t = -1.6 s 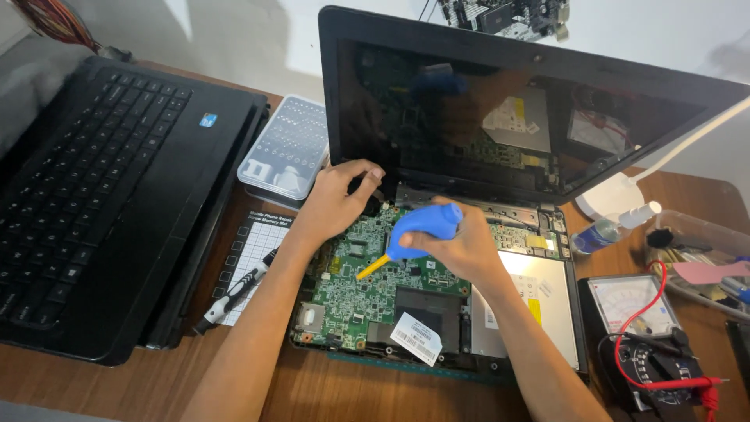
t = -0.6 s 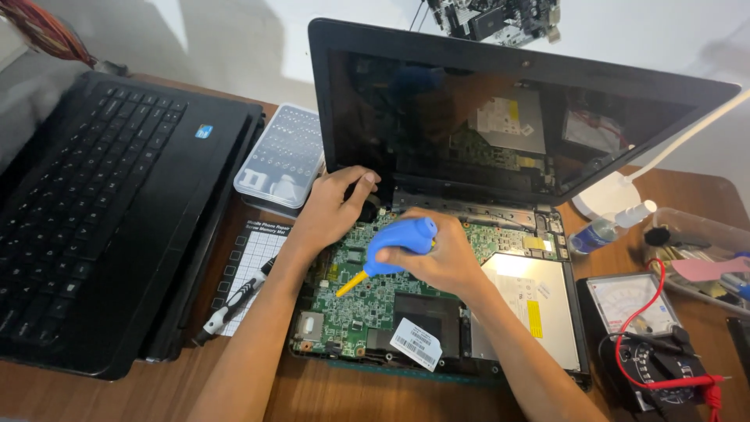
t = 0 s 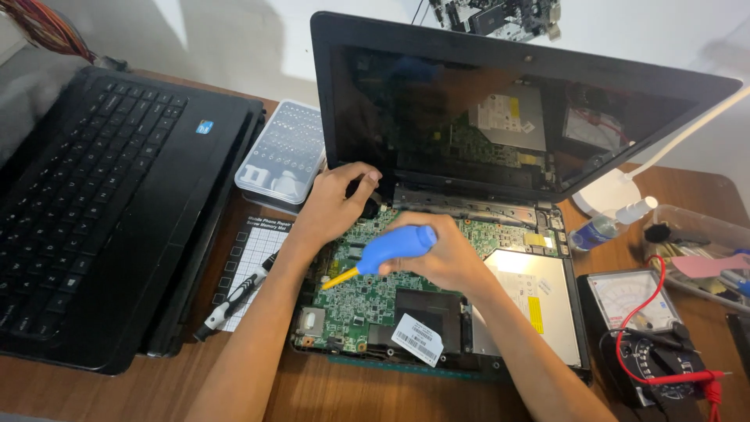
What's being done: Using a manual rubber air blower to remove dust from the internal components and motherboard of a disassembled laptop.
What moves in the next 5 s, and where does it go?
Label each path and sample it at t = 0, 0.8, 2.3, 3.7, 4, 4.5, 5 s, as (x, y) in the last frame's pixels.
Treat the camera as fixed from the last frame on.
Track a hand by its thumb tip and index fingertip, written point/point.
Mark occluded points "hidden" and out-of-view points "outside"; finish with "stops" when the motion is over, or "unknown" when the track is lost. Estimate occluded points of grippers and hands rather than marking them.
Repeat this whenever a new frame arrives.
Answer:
blue rubber air blower with yellow nozzle: (391, 246) (376, 258) (379, 262) (369, 275) (393, 254) (395, 241) (391, 226)
left hand: (374, 170)/(384, 177) (359, 156)/(379, 184) (350, 158)/(382, 180) (354, 161)/(382, 184) (353, 160)/(383, 182) (362, 164)/(380, 183) (367, 165)/(378, 185)
right hand: (375, 272)/(376, 242) (364, 294)/(360, 237) (363, 294)/(365, 249) (354, 290)/(367, 276) (377, 277)/(378, 238) (380, 247)/(395, 217) (376, 255)/(389, 216)

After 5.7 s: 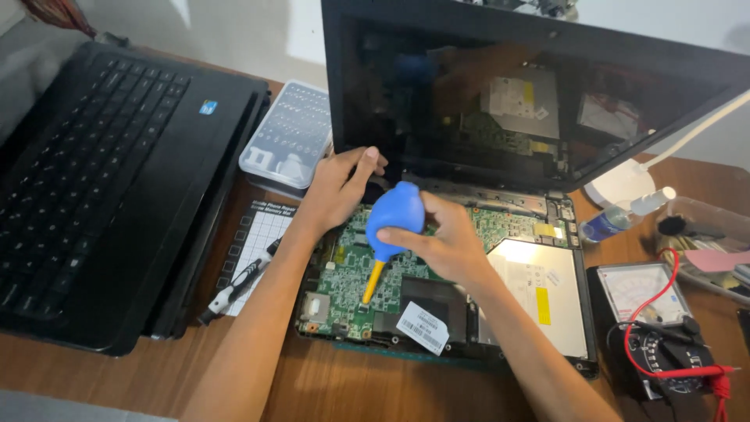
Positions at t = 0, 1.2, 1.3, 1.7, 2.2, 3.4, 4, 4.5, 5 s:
blue rubber air blower with yellow nozzle: (395, 218) (429, 200) (432, 196) (431, 203) (417, 213) (450, 183) (458, 174) (458, 173) (472, 171)
left hand: (374, 145)/(387, 167) (391, 175)/(395, 160) (395, 185)/(400, 166) (391, 184)/(399, 181) (390, 179)/(398, 178) (388, 179)/(396, 179) (385, 180)/(393, 179) (387, 176)/(393, 175) (386, 174)/(394, 172)
right hand: (376, 237)/(393, 214) (421, 212)/(431, 193) (420, 208)/(431, 189) (419, 213)/(434, 200) (403, 222)/(423, 220) (447, 188)/(464, 191) (440, 183)/(470, 171) (445, 179)/(468, 175) (457, 172)/(480, 174)

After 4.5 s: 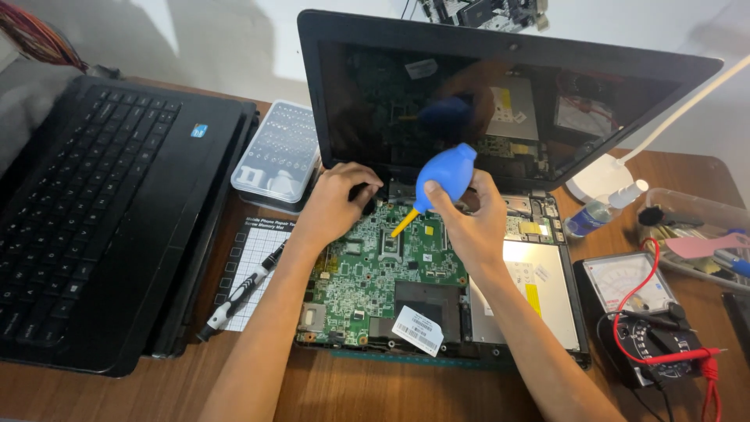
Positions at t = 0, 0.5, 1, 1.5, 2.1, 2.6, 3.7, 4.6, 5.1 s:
blue rubber air blower with yellow nozzle: (442, 179) (454, 177) (447, 183) (449, 180) (448, 176) (448, 176) (426, 191) (399, 222) (400, 230)
left hand: (374, 186)/(380, 185) (373, 184)/(381, 182) (371, 184)/(382, 182) (371, 185)/(380, 184) (372, 186)/(380, 185) (371, 185)/(379, 184) (359, 165)/(374, 163) (334, 178)/(372, 161) (337, 178)/(373, 165)
right hand: (429, 186)/(452, 181) (439, 179)/(462, 179) (433, 186)/(460, 180) (434, 185)/(463, 182) (434, 187)/(458, 179) (428, 189)/(456, 178) (414, 208)/(437, 188) (402, 234)/(403, 211) (398, 241)/(398, 220)

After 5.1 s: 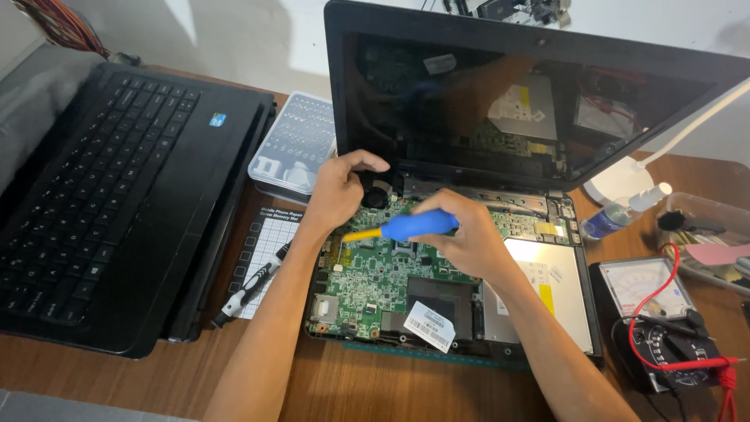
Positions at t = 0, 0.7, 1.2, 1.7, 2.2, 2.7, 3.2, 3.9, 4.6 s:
blue rubber air blower with yellow nozzle: (415, 225) (412, 205) (427, 212) (426, 215) (429, 209) (411, 218) (417, 226) (407, 240) (417, 228)
left hand: (352, 171)/(389, 159) (355, 172)/(393, 170) (358, 172)/(394, 169) (357, 175)/(394, 170) stops
right hand: (412, 236)/(414, 215) (429, 205)/(412, 187) (405, 235)/(420, 201) (405, 234)/(417, 202) (407, 235)/(421, 205) (407, 235)/(405, 196) (402, 242)/(418, 211) (393, 264)/(403, 217) (412, 255)/(413, 205)

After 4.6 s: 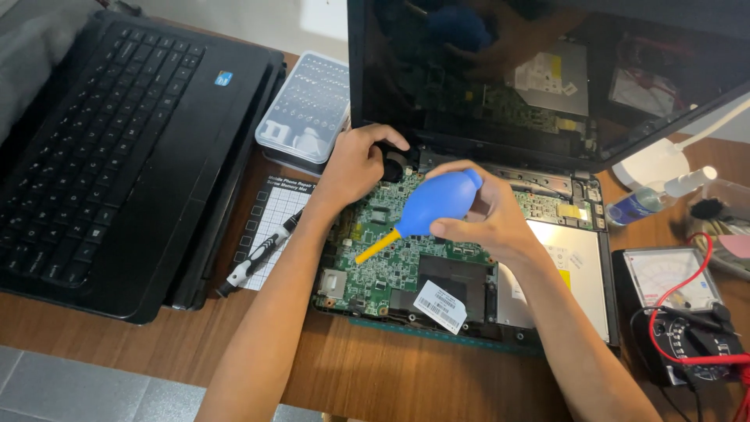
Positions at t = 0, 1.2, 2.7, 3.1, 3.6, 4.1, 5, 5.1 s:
blue rubber air blower with yellow nozzle: (435, 203) (423, 214) (410, 204) (437, 189) (446, 188) (439, 192) (433, 185) (433, 186)
right hand: (429, 232)/(432, 179) (421, 227)/(438, 165) (407, 221)/(397, 186) (419, 213)/(432, 184) (424, 206)/(442, 180) (426, 199)/(431, 192) (428, 209)/(453, 140) (420, 222)/(484, 124)

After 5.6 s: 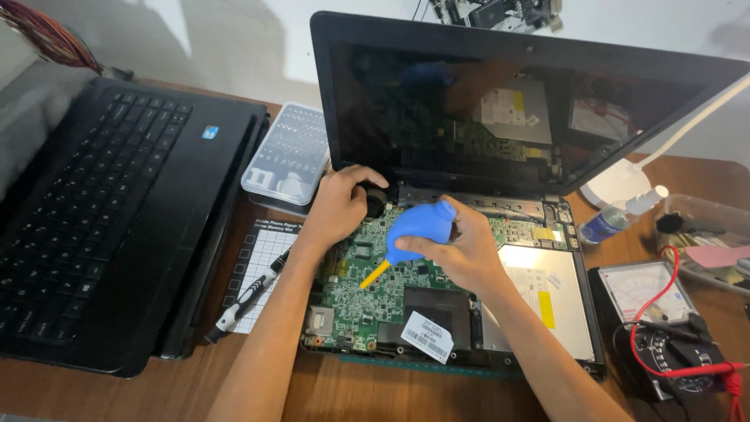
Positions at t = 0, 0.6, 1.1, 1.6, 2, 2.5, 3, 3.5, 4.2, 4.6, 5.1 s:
blue rubber air blower with yellow nozzle: (416, 232) (406, 229) (412, 216) (413, 219) (411, 216) (413, 219) (446, 199) (452, 194) (456, 192) (456, 191) (474, 191)
left hand: (356, 190)/(392, 188) (354, 186)/(390, 184) (350, 184)/(387, 183) (345, 188)/(384, 183) (347, 187)/(385, 184) (350, 180)/(386, 181) (349, 179)/(384, 181) (354, 179)/(384, 181) (349, 187)/(385, 181) (349, 189)/(385, 180) (353, 183)/(383, 201)
right hand: (397, 242)/(423, 233) (391, 262)/(403, 208) (396, 244)/(415, 191) (397, 244)/(421, 191) (396, 243)/(417, 190) (393, 248)/(415, 190) (426, 209)/(449, 191) (432, 201)/(449, 197) (437, 193)/(459, 197) (431, 197)/(459, 193) (450, 186)/(469, 186)

